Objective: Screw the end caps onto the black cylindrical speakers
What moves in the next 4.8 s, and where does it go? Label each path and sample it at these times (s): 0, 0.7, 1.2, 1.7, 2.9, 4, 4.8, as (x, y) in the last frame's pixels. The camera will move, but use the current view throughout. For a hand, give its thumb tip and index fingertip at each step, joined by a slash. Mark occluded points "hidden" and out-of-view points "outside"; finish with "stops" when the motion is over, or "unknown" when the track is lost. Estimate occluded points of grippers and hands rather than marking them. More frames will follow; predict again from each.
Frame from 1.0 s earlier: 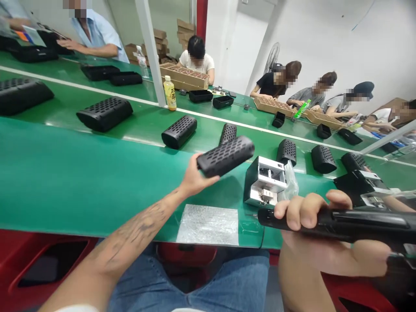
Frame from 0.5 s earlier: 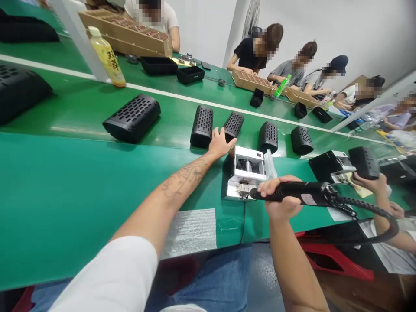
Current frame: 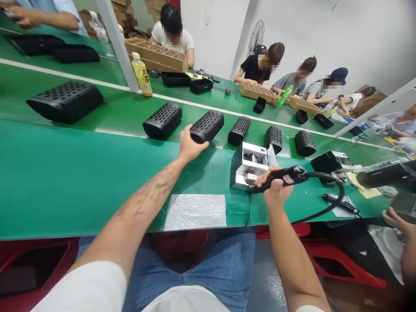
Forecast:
black electric screwdriver: (281, 179) (286, 175) (299, 182) (294, 226) (276, 169) (275, 224) (246, 211)
black perforated speaker: (207, 127) (193, 198) (123, 190) (27, 178) stops
black perforated speaker: (162, 120) (162, 120) (162, 120) (162, 120) (162, 120) (190, 208) (191, 206)
left hand: (205, 144)/(191, 125) (169, 221)/(164, 195) unknown
right hand: (278, 180)/(271, 171) (285, 174)/(276, 167) (311, 184)/(289, 173) (325, 239)/(284, 210) (276, 167)/(268, 165) (290, 247)/(259, 213) (233, 228)/(232, 212)

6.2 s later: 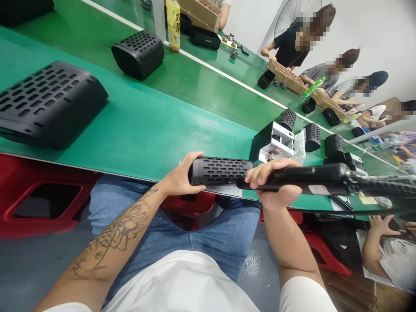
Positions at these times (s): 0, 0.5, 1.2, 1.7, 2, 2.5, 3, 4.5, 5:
black electric screwdriver: (302, 179) (274, 169) (282, 162) (310, 152) (317, 176) (249, 168) (238, 168) (316, 173) (336, 181)
black perforated speaker: (221, 172) (219, 172) (218, 172) (226, 171) (226, 172) (218, 173) (216, 172) (221, 166) (221, 163)
left hand: (203, 186)/(204, 154) (204, 187)/(205, 155) (202, 185)/(202, 155) (206, 185)/(208, 156) (207, 189)/(208, 154) (210, 189)/(210, 155) (212, 189)/(211, 156) (226, 181)/(236, 155) (230, 182)/(243, 158)
right hand: (299, 191)/(275, 170) (254, 176)/(252, 170) (270, 168)/(260, 160) (307, 141)/(301, 148) (322, 181)/(297, 164) (221, 177)/(224, 170) (205, 186)/(217, 173) (303, 170)/(292, 164) (325, 183)/(311, 174)

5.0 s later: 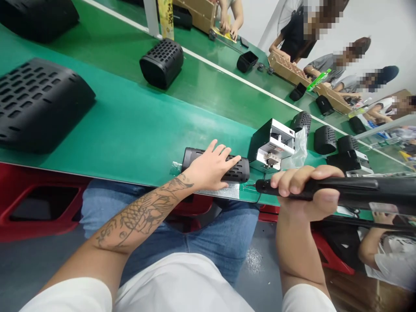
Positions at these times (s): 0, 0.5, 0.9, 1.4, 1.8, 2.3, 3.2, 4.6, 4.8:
black electric screwdriver: (338, 191) (344, 241) (349, 265) (340, 254) (305, 180) (291, 167) (325, 146) (271, 169) (267, 171)
left hand: (226, 185)/(239, 160) (237, 200)/(241, 201) (233, 207)/(235, 208) (229, 198)/(235, 194) (193, 180)/(195, 151) (192, 181)/(195, 153) (197, 184)/(197, 157) (200, 188)/(202, 158) (200, 188)/(201, 159)
right hand: (325, 193)/(309, 182) (364, 259)/(336, 226) outside/(347, 255) (344, 278)/(330, 240) (287, 173)/(285, 171) (263, 172)/(267, 171) (318, 133)/(312, 142) (246, 178)/(250, 170) (238, 183)/(246, 175)

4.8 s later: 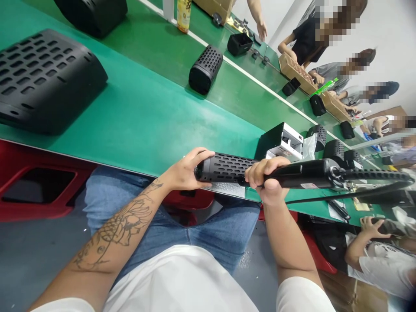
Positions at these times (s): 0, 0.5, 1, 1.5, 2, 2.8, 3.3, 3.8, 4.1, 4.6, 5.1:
black electric screwdriver: (296, 174) (314, 171) (328, 159) (292, 173) (260, 161) (263, 204) (299, 198) (370, 159) (372, 172) (325, 157) (376, 208)
black perforated speaker: (226, 170) (229, 169) (232, 169) (224, 169) (219, 169) (226, 169) (226, 155) (259, 90) (268, 100) stops
black perforated speaker: (205, 69) (205, 69) (205, 69) (205, 69) (205, 69) (205, 69) (205, 69) (205, 69) (205, 69) (234, 79) (241, 181)
left hand: (209, 183)/(215, 154) (207, 181)/(213, 154) (209, 182)/(213, 153) (211, 186)/(216, 155) (211, 186)/(218, 156) (214, 187)/(214, 151) (210, 177)/(204, 142) (253, 111)/(239, 90) (248, 107)/(238, 83) (208, 105)/(193, 71) (204, 186)/(210, 152)
right hand: (269, 183)/(268, 176) (303, 171)/(286, 163) (320, 148)/(313, 154) (281, 195)/(257, 161) (226, 177)/(234, 163) (216, 241)/(222, 203) (248, 250)/(249, 199) (405, 174)/(367, 142) (399, 182)/(365, 160) (330, 153)/(312, 151) (393, 223)/(340, 185)

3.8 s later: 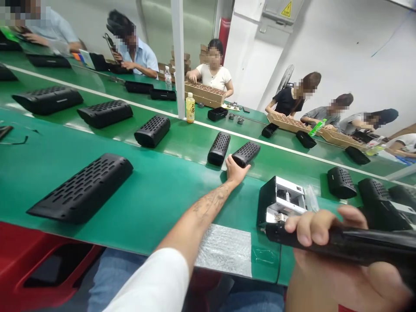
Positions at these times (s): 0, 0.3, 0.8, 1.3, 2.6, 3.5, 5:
black electric screwdriver: (351, 243) (380, 251) (327, 221) outside (316, 298) (347, 273) (327, 218)
black perforated speaker: (246, 154) (271, 165) stops
black perforated speaker: (219, 148) (219, 148) (209, 153) (224, 243) (225, 243) (226, 239) (227, 239)
left hand: (248, 167)/(232, 153) (243, 164)/(231, 148) (205, 173)/(192, 152) (201, 264)/(206, 220) (201, 265)/(205, 222) (204, 262)/(205, 220) (205, 262)/(206, 221)
right hand: (399, 272)/(340, 219) outside/(368, 230) (325, 219)/(312, 211) outside/(343, 276) outside/(285, 282) (360, 283)/(320, 242) (319, 206)/(316, 210)

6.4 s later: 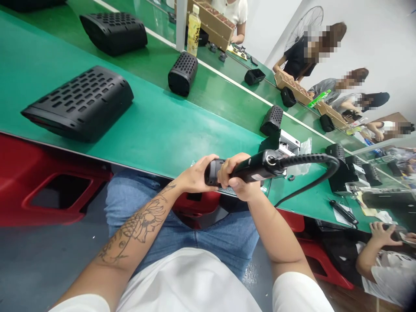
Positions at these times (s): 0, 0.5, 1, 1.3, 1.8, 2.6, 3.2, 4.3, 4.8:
black electric screwdriver: (254, 167) (324, 153) (321, 160) (339, 180) (308, 167) (302, 169) (324, 160) (289, 173) (323, 153)
left hand: (217, 189)/(218, 159) (223, 221)/(216, 197) (233, 188)/(246, 165) (234, 183)/(241, 156) (235, 181)/(241, 156) (235, 182)/(242, 157) (221, 187)/(233, 159) (215, 187)/(219, 158) (215, 184)/(218, 158)
right hand: (228, 186)/(231, 171) (319, 141)/(310, 144) (318, 150)/(310, 154) (330, 179)/(316, 170) (292, 166)/(289, 165) (285, 173)/(280, 169) (317, 150)/(312, 155) (258, 181)/(261, 176) (310, 142)/(311, 147)

